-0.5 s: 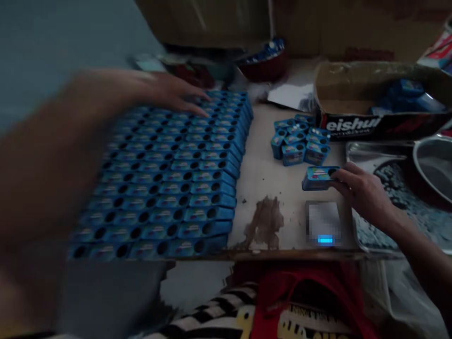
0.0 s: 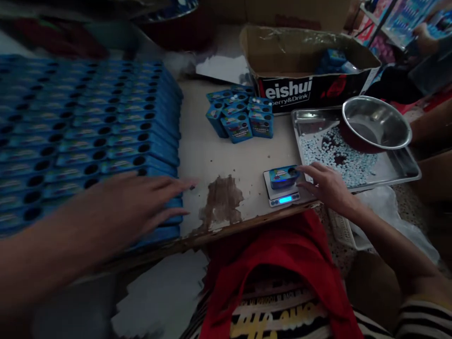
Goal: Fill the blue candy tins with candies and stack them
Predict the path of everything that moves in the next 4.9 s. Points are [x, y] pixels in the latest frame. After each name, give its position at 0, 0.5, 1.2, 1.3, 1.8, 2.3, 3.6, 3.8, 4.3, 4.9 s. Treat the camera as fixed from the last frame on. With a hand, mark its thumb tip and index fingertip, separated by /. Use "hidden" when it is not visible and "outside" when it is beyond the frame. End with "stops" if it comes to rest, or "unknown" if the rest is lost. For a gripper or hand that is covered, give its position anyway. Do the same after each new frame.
blue candy tin: [284, 177] [284, 176] [284, 176] [284, 176] [285, 173] [309, 136] [306, 143] [302, 145] [278, 176] [281, 175]
right hand: [302, 178]/[299, 170] [325, 180]/[326, 160] [324, 158]/[328, 158] [322, 161]/[327, 161] [317, 163]/[315, 161] [322, 148]/[317, 147] [320, 149]/[319, 149] [319, 149]/[316, 146] [329, 157]/[331, 154] [327, 154]/[329, 156]

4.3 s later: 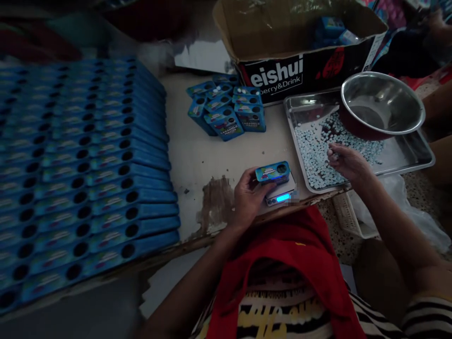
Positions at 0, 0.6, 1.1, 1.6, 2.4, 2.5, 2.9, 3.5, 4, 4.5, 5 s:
blue candy tin: [272, 174] [275, 172] [275, 172] [275, 172] [275, 172] [275, 172] [275, 172] [280, 170] [183, 209] [173, 232] [166, 241]
blue candy tin: [225, 123] [225, 123] [225, 123] [225, 123] [225, 123] [225, 123] [225, 123] [225, 123] [225, 123] [241, 139] [279, 169]
left hand: [276, 182]/[261, 170] [221, 204]/[208, 193] [228, 201]/[219, 192] [252, 193]/[243, 179] [236, 199]/[226, 183] [235, 200]/[225, 185] [245, 196]/[235, 181] [285, 180]/[279, 160] [187, 212]/[190, 197] [174, 233]/[181, 221] [172, 254]/[173, 221]
right hand: [328, 148]/[331, 144] [326, 145]/[329, 147] [317, 146]/[318, 142] [288, 157]/[290, 155] [301, 147]/[304, 140] [318, 149]/[319, 141] [304, 150]/[310, 155] [283, 160]/[281, 164] [238, 116]/[239, 112] [242, 135]/[252, 134] [283, 168]/[286, 170]

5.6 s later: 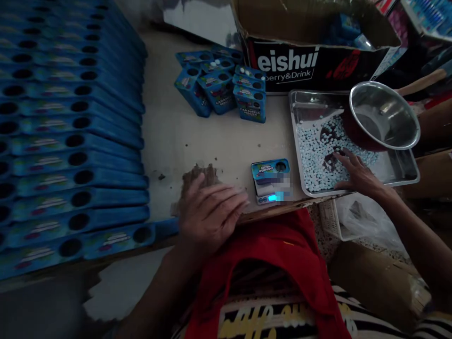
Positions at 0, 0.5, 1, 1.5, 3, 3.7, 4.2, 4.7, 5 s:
blue candy tin: [271, 172] [271, 172] [271, 171] [275, 170] [268, 175] [268, 175] [270, 175] [166, 174] [137, 203]
left hand: [242, 201]/[250, 198] [231, 190]/[230, 184] [271, 185]/[255, 161] [269, 173]/[269, 163] [232, 194]/[217, 176] [246, 190]/[222, 156] [274, 182]/[266, 160] [182, 172]/[182, 156] [151, 190]/[173, 175]
right hand: [330, 182]/[330, 153] [318, 153]/[320, 153] [322, 152]/[329, 152] [318, 154]/[319, 152] [323, 163]/[323, 157] [284, 144]/[282, 150] [272, 163]/[272, 167] [276, 115]/[274, 109] [252, 97]/[260, 100]

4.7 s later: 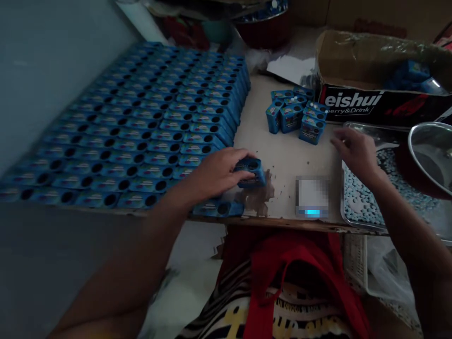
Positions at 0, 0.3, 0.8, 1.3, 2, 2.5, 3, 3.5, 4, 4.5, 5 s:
blue candy tin: [250, 172] [229, 187] [231, 196] [227, 196] [221, 195] stops
blue candy tin: [311, 129] [311, 126] [321, 185] [318, 190] [318, 190] [318, 188] [250, 168] [234, 185] [235, 184] [231, 182] [231, 182]
blue candy tin: [291, 117] [291, 117] [291, 117] [291, 117] [291, 117] [291, 117] [291, 117] [290, 117] [297, 139] [318, 191] [318, 191]
left hand: [257, 173]/[259, 161] [236, 181]/[248, 174] [245, 214]/[249, 189] [272, 221]/[273, 190] [293, 200]/[293, 181] [313, 198]/[304, 173] [254, 170]/[256, 158] [247, 198]/[250, 178] [243, 196]/[252, 182] [256, 206]/[258, 180] [288, 208]/[294, 187]
right hand: [331, 143]/[330, 137] [313, 126]/[318, 129] [324, 187]/[326, 190] [365, 193]/[376, 176] [372, 183]/[376, 182] [368, 179]/[371, 179] [369, 166]/[370, 179] [300, 120]/[298, 113] [307, 136]/[309, 141] [340, 188]/[341, 190] [370, 187]/[371, 186]

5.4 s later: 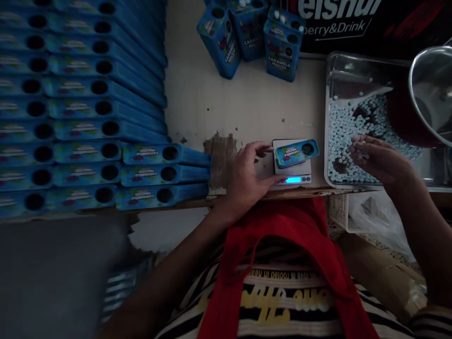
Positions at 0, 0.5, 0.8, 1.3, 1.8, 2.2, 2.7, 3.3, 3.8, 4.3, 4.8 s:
blue candy tin: [295, 153] [296, 153] [344, 137] [341, 121] [288, 152] [294, 151] [294, 151] [293, 151] [295, 151] [296, 150] [226, 105]
left hand: [283, 174]/[270, 147] [294, 161]/[285, 147] [343, 135]/[351, 136] [336, 123]/[337, 110] [291, 165]/[274, 143] [266, 161]/[252, 143] [270, 163]/[244, 130] [292, 164]/[284, 139] [287, 164]/[278, 137] [289, 157]/[287, 128] [237, 117]/[240, 94]
right hand: [351, 143]/[355, 140] [352, 143]/[353, 143] [369, 116]/[345, 128] [360, 121]/[355, 130] [371, 141]/[361, 142] [346, 148]/[346, 144] [343, 145]/[342, 136] [349, 141]/[347, 138] [348, 147]/[345, 147] [314, 140]/[305, 145] [310, 97]/[305, 90]

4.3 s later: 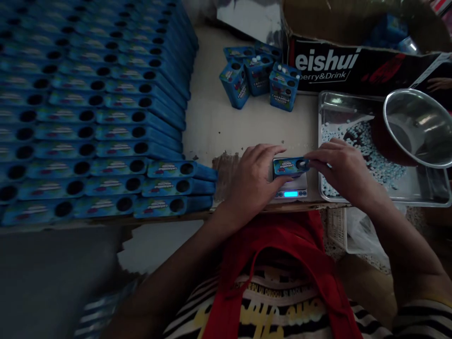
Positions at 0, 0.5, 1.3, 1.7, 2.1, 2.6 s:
blue candy tin: [291, 167] [236, 133] [178, 154] stops
blue candy tin: [235, 84] [235, 84] [236, 84] [285, 165] [291, 173] [291, 173]
left hand: [285, 173]/[284, 149] [243, 141]/[247, 123] [205, 171]/[211, 144] [208, 178]/[207, 144] [248, 200]/[262, 182] [253, 188]/[259, 175]
right hand: [306, 158]/[299, 162] [303, 124]/[299, 118] [237, 82]/[248, 80] [293, 164]/[299, 163] [332, 179]/[339, 156] [341, 158]/[343, 160]

